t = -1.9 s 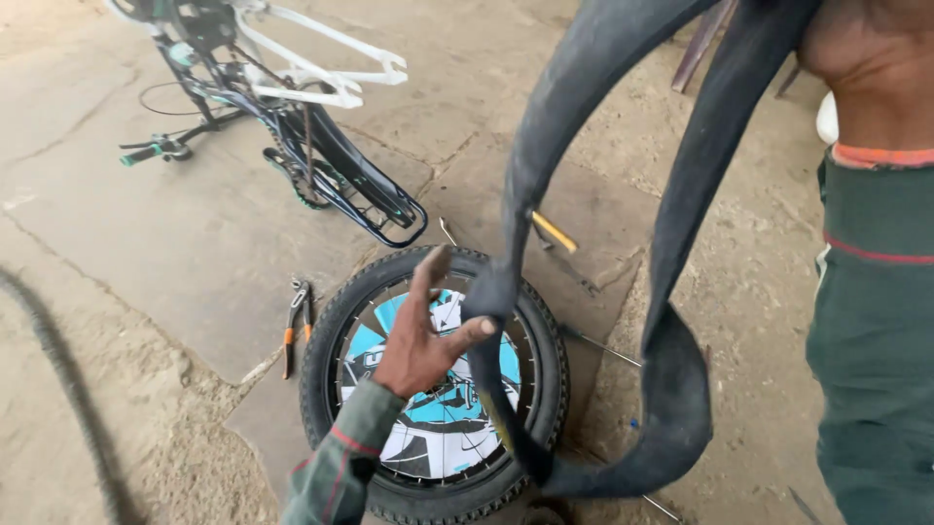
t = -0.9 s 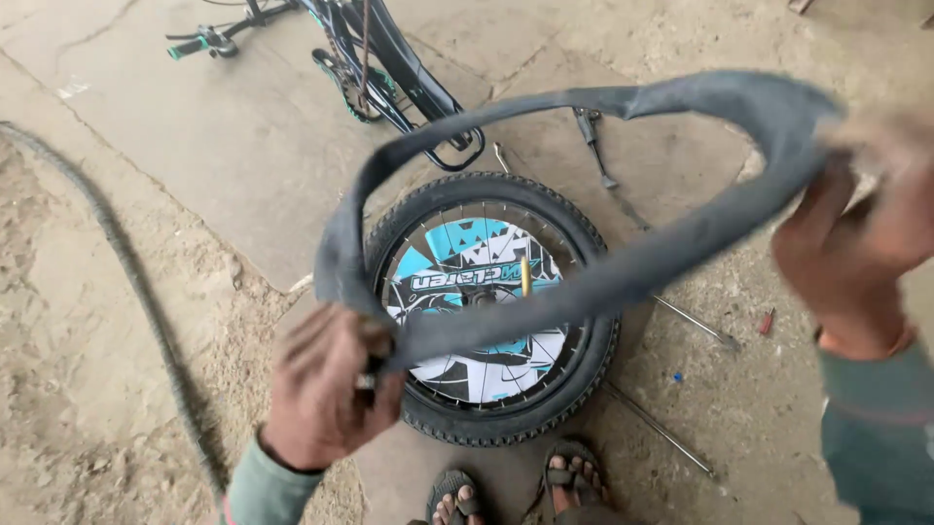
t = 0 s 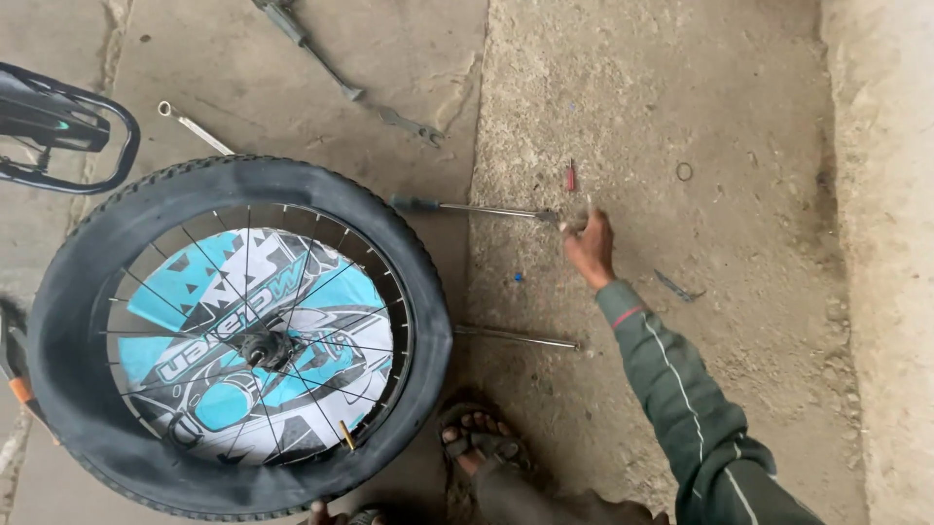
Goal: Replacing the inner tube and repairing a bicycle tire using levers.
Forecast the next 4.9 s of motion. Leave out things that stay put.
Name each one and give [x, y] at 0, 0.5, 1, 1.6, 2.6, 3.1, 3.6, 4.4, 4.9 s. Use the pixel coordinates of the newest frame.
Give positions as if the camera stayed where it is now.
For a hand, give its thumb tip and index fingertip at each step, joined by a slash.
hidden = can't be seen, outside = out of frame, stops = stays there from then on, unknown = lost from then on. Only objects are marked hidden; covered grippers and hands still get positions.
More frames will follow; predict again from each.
black rubber inner tube: [429, 324] [446, 304] [418, 279] [408, 266] [388, 281] [392, 290] [391, 292] [385, 245] [379, 241]
small red-handled screwdriver: [571, 176] [582, 186] outside outside outside outside outside outside outside
left hand: [342, 478]/[339, 484] [368, 473]/[373, 472] [334, 485]/[338, 472] [336, 472]/[309, 469] [342, 471]/[307, 475] [342, 484]/[309, 480] [344, 480]/[324, 478] [365, 455]/[352, 454] [367, 450]/[358, 447]
right hand: [564, 227]/[577, 215] [590, 191]/[592, 197] [439, 348]/[433, 350] [339, 419]/[337, 407] [327, 439]/[326, 416] [336, 428]/[331, 414] [329, 434]/[319, 410] [343, 428]/[327, 410] [336, 432]/[322, 415]

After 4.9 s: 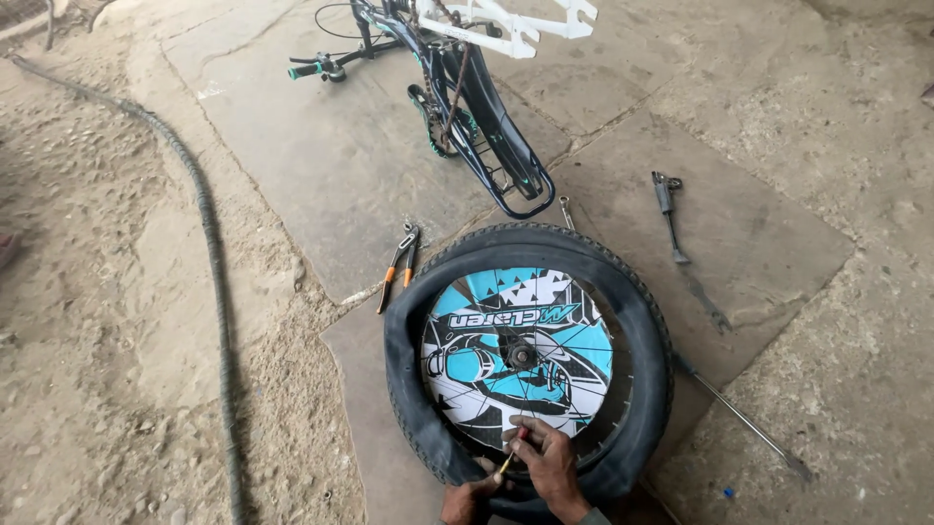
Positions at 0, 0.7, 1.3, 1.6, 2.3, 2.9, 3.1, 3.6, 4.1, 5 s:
black rubber inner tube: [651, 367] [651, 355] [649, 356] [651, 357] [653, 367] [652, 369] [653, 371] [659, 386] [659, 393] [660, 396]
small red-handled screwdriver: [521, 436] [522, 439] [520, 437] [519, 433] [521, 435] [524, 439] [524, 439] [533, 445] stops
right hand: [512, 440]/[510, 421] [515, 445]/[515, 420] [513, 446]/[512, 416] [513, 438]/[514, 413] [513, 441]/[516, 420] [513, 448]/[514, 417] [510, 445]/[517, 414] [519, 457]/[521, 427] [521, 461]/[524, 434] [524, 465]/[524, 427]

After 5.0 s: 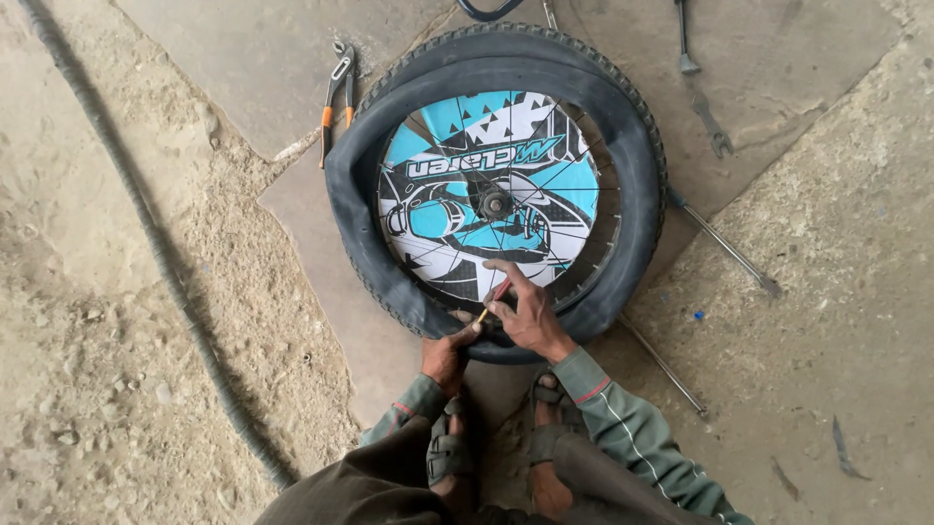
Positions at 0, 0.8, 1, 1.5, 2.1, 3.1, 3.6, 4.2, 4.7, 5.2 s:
black rubber inner tube: [641, 195] [645, 197] [642, 196] [660, 225] [657, 217] [660, 200] [663, 204] [659, 207] [649, 205] [663, 215]
bicycle wheel with blue and white disc: [496, 198] [496, 198] [496, 198] [496, 198] [496, 198] [496, 198] [509, 195] [513, 205] stops
small red-handled screwdriver: [501, 290] [505, 292] [516, 284] [799, 300] [778, 325] stops
left hand: [477, 328]/[465, 318] [480, 330]/[468, 321] [475, 329]/[465, 318] [473, 348]/[475, 321] [478, 343]/[477, 320] [482, 347]/[491, 321] [480, 346]/[486, 322] [478, 341]/[483, 324] [485, 352]/[485, 343] [502, 360]/[506, 340]
right hand: [492, 303]/[486, 265] [497, 308]/[498, 268] [506, 301]/[513, 263] [772, 298]/[800, 292] [638, 323]/[655, 294] [543, 312]/[540, 281] [530, 309]/[527, 306] [525, 360]/[519, 322] [525, 362]/[521, 336] [547, 355]/[541, 334]

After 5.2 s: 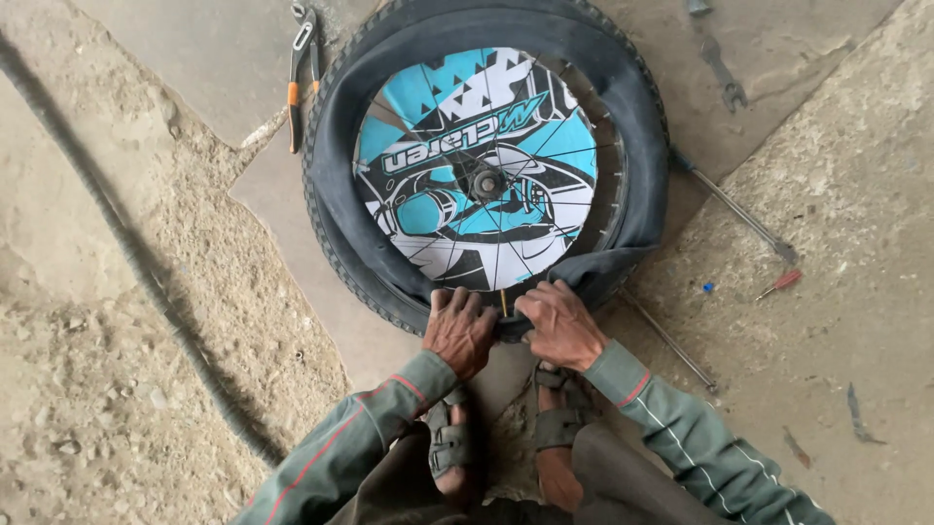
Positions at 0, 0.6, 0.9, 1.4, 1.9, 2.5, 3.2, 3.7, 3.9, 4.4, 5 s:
black rubber inner tube: [647, 172] [624, 188] [625, 160] [615, 151] [620, 131] [611, 134] [617, 141] [624, 144] [620, 148] [627, 151] [635, 166]
bicycle wheel with blue and white disc: [486, 178] [481, 182] [487, 171] [474, 164] [471, 164] [462, 170] [468, 168] [471, 166] [468, 161] [472, 153] [478, 160]
left hand: [488, 339]/[491, 318] [476, 368]/[482, 319] [481, 351]/[491, 322] [501, 343]/[499, 329] [508, 345]/[502, 329] [501, 347]/[504, 325] [507, 347]/[504, 331] [501, 349]/[501, 334] [500, 347]/[499, 329] [503, 341]/[497, 322] [478, 347]/[475, 330]
right hand: [534, 330]/[526, 309] [530, 328]/[519, 315] [538, 329]/[527, 311] [535, 331]/[523, 318] [540, 346]/[522, 324] [529, 337]/[520, 310] [534, 346]/[511, 331] [523, 330]/[505, 316] [520, 328]/[502, 311] [512, 337]/[509, 318] [517, 343]/[510, 330]

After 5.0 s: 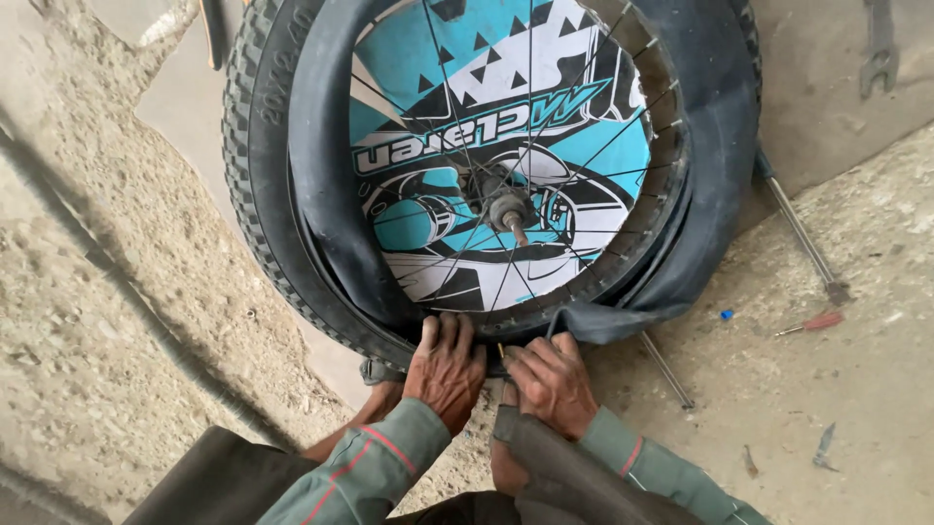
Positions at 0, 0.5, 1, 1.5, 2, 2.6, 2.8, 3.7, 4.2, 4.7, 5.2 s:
black rubber inner tube: [721, 160] [726, 161] [728, 160] [743, 159] [679, 195] [678, 205] [678, 204] [778, 126] [772, 153] [771, 154] [770, 145]
bicycle wheel with blue and white disc: [504, 187] [498, 187] [499, 181] [510, 169] [460, 154] [469, 137] [468, 136] [528, 123] [523, 137] [521, 141] [521, 133]
left hand: [471, 372]/[467, 345] [463, 372]/[461, 357] [472, 360]/[483, 331] [477, 351]/[483, 328] [484, 350]/[477, 326] [498, 353]/[498, 287] [499, 352]/[499, 286] [508, 340]/[517, 291] [498, 345]/[508, 299] [505, 352]/[493, 305] [508, 341]/[495, 302]
right hand: [517, 376]/[510, 355] [510, 375]/[511, 355] [510, 364]/[513, 356] [508, 349]/[510, 342] [547, 350]/[564, 327] [853, 272]/[866, 254] [848, 267]/[847, 253] [622, 311]/[616, 302] [524, 284]/[509, 280] [524, 283]/[507, 278] [523, 273]/[506, 267]

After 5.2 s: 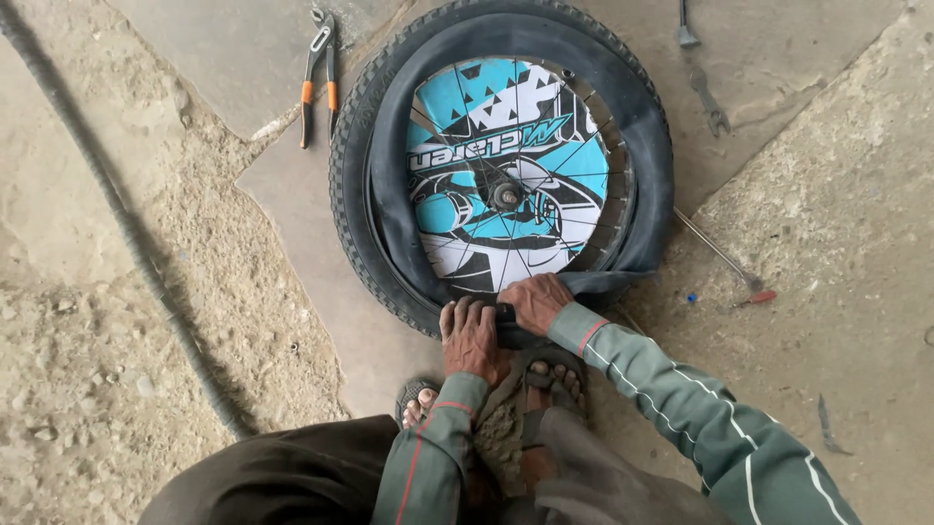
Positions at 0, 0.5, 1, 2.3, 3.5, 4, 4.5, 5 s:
left hand: [506, 351]/[493, 311] [507, 353]/[494, 306] [485, 294]/[483, 278] [506, 291]/[484, 268] [505, 293]/[482, 268] [495, 295]/[484, 265] [502, 285]/[488, 272] [500, 284]/[486, 269]
right hand: [516, 299]/[503, 298] [519, 294]/[509, 284] [522, 298]/[508, 278] [528, 292]/[526, 276] [526, 288]/[528, 272] [524, 291]/[526, 274] [522, 289]/[523, 274] [520, 291]/[518, 276]

